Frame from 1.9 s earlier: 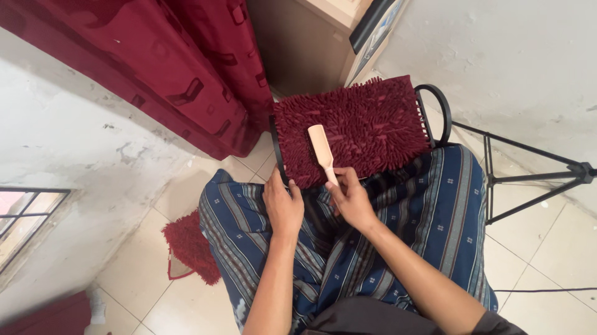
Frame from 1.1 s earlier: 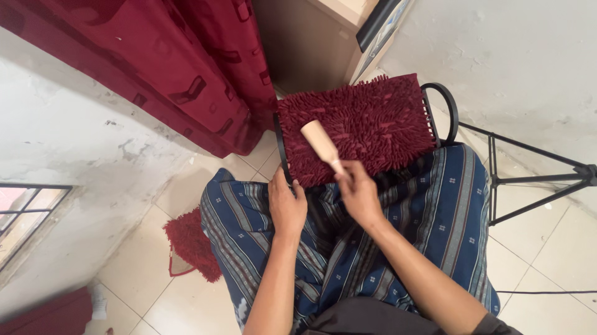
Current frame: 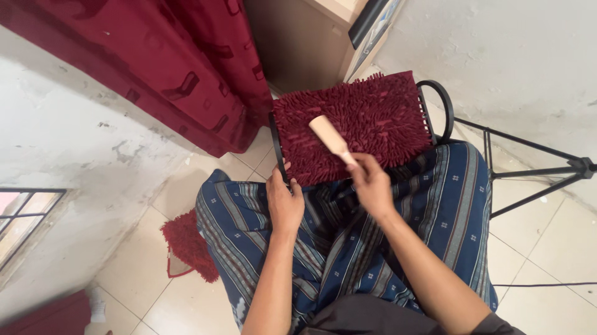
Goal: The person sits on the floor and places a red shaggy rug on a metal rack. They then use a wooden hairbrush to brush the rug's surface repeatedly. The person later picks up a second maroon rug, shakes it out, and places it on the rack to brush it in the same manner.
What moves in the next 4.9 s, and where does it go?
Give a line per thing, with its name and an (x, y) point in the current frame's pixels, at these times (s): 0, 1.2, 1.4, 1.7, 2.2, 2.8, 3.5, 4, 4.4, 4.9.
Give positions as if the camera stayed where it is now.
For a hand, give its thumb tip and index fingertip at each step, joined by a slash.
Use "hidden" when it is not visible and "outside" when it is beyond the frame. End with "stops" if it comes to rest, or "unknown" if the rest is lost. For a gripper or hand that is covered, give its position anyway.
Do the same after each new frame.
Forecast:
wooden hairbrush: (333, 140) (351, 145) (404, 133) (333, 151) (343, 148) (372, 144) (395, 137) (392, 136) (350, 145) (338, 151)
left hand: (294, 181)/(283, 160) (335, 192)/(334, 166) stops
right hand: (350, 165)/(351, 156) (371, 169)/(372, 162) (406, 161)/(412, 157) (354, 181)/(356, 171) (362, 176)/(364, 167) (386, 173)/(386, 165) (400, 164)/(403, 157) (391, 163)/(397, 158) (369, 172)/(369, 163) (356, 179)/(356, 168)

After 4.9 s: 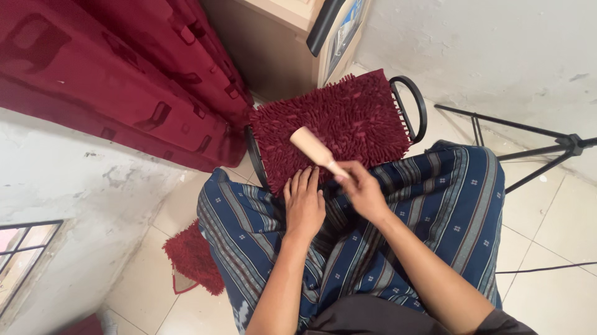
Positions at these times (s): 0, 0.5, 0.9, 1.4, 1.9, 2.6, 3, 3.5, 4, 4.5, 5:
wooden hairbrush: (316, 152) (390, 120) (360, 128) (367, 127) (362, 130) (391, 123) (360, 127) (347, 134) (345, 140) (321, 151) (334, 144)
right hand: (337, 178)/(336, 166) (391, 148)/(398, 140) (373, 157)/(373, 147) (377, 160)/(377, 151) (377, 161)/(375, 151) (391, 154)/(395, 146) (373, 160)/(373, 150) (365, 164)/(362, 154) (363, 168)/(360, 157) (347, 177)/(342, 167) (358, 169)/(353, 160)

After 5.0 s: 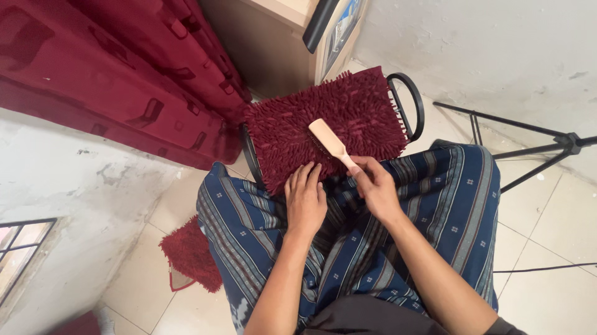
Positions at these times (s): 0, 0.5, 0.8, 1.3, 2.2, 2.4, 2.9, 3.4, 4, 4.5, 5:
wooden hairbrush: (331, 143) (329, 141) (345, 128) (361, 124) (337, 136) (384, 121) (368, 122) (358, 121) (358, 116) (332, 117) (300, 142)
left hand: (320, 184)/(317, 164) (320, 186)/(318, 165) (320, 186)/(319, 167) (314, 183)/(310, 165) (316, 185)/(312, 166) (316, 185)/(312, 166) (317, 186)/(313, 167) (319, 187)/(315, 167) (318, 187)/(315, 166) (319, 189)/(316, 166) (306, 186)/(300, 166)
right hand: (354, 169)/(350, 160) (353, 167)/(350, 156) (355, 159)/(356, 147) (366, 155)/(368, 146) (356, 167)/(354, 158) (384, 150)/(386, 143) (374, 153)/(375, 145) (367, 154)/(367, 142) (364, 152)/(365, 137) (348, 154)/(347, 137) (329, 168)/(324, 154)

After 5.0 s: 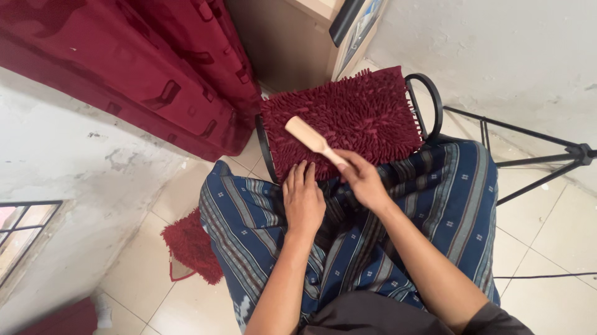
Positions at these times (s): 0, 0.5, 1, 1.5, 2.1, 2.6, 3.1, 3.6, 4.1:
wooden hairbrush: (312, 139) (327, 127) (343, 122) (297, 138) (340, 121) (328, 137) (355, 117) (331, 137) (327, 135)
right hand: (340, 166)/(335, 152) (348, 163)/(345, 147) (362, 152)/(360, 140) (325, 162)/(321, 151) (360, 155)/(359, 145) (361, 161)/(360, 149) (370, 156)/(372, 142) (363, 163)/(358, 149) (355, 167)/(351, 152)

